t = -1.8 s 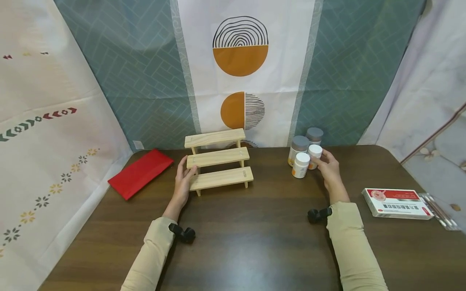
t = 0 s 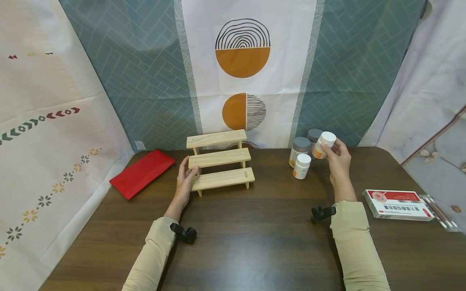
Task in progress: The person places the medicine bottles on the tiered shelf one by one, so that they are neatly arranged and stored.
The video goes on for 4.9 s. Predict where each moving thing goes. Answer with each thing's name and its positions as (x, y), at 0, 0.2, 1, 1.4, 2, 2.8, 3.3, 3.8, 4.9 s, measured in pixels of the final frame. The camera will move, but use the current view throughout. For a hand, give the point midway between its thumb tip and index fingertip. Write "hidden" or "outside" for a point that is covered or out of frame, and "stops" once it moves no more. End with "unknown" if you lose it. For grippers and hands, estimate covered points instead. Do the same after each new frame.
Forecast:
small white medicine bottle: (324, 145) (324, 144) (321, 136) (304, 133) (270, 124) (232, 124) (214, 125) (202, 130) (202, 131)
right hand: (326, 141) (325, 139) (322, 131) (305, 126) (271, 119) (231, 117) (211, 119) (199, 123) (202, 126)

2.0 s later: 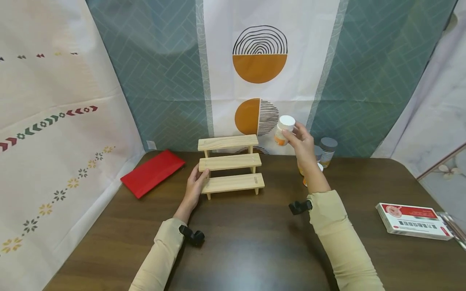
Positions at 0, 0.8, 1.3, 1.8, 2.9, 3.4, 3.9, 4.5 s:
small white medicine bottle: (284, 130) (245, 128) (227, 128) (215, 133) stops
right hand: (285, 125) (244, 121) (225, 123) (212, 126) (214, 129) (220, 130) (235, 138) (250, 148)

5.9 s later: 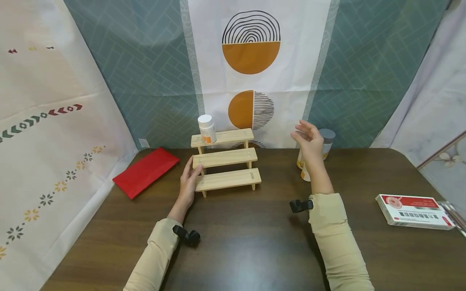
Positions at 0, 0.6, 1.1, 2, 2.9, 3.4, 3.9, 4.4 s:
gray-capped medicine bottle: (301, 159) (301, 159) (301, 159) (301, 159) (307, 152) (306, 150) (308, 140) (308, 133)
right hand: (294, 126) (318, 126) (319, 132) (311, 139) (308, 142) (308, 138) (314, 129) (315, 122)

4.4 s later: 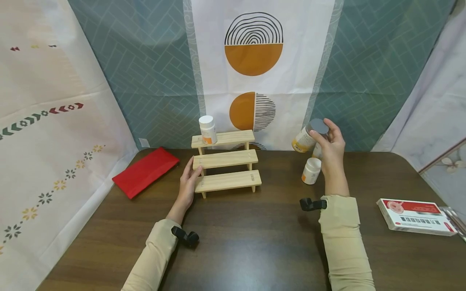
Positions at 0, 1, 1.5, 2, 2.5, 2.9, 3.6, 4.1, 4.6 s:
gray-capped medicine bottle: (309, 136) (262, 120) (235, 120) stops
right hand: (317, 124) (266, 108) (232, 105) (231, 108) (234, 109) (244, 116) (282, 123) (309, 118) (341, 126)

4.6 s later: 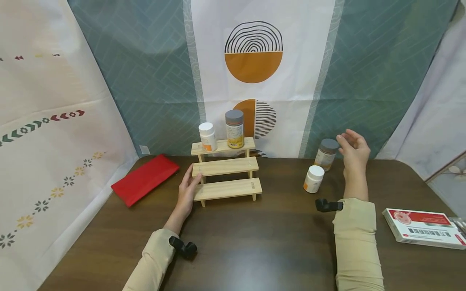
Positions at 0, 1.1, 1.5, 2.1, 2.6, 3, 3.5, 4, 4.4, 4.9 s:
gray-capped medicine bottle: (325, 154) (324, 154) (325, 154) (329, 148) (331, 134) (322, 129) (306, 129) (287, 132) (266, 138) (241, 145)
right hand: (342, 132) (327, 144) (327, 145) (334, 138) (339, 125) (331, 120) (314, 119) (294, 121) (273, 128) (247, 135)

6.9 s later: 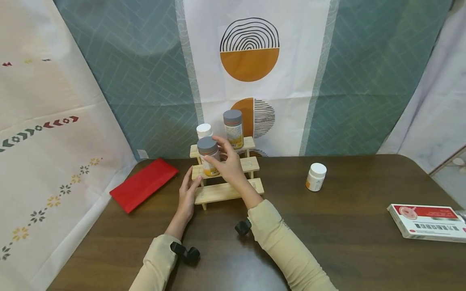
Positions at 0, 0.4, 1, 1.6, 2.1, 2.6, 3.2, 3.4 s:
right hand: (207, 147) (207, 147) (221, 136) (259, 131) (299, 132) (320, 134) (319, 152) (317, 156)

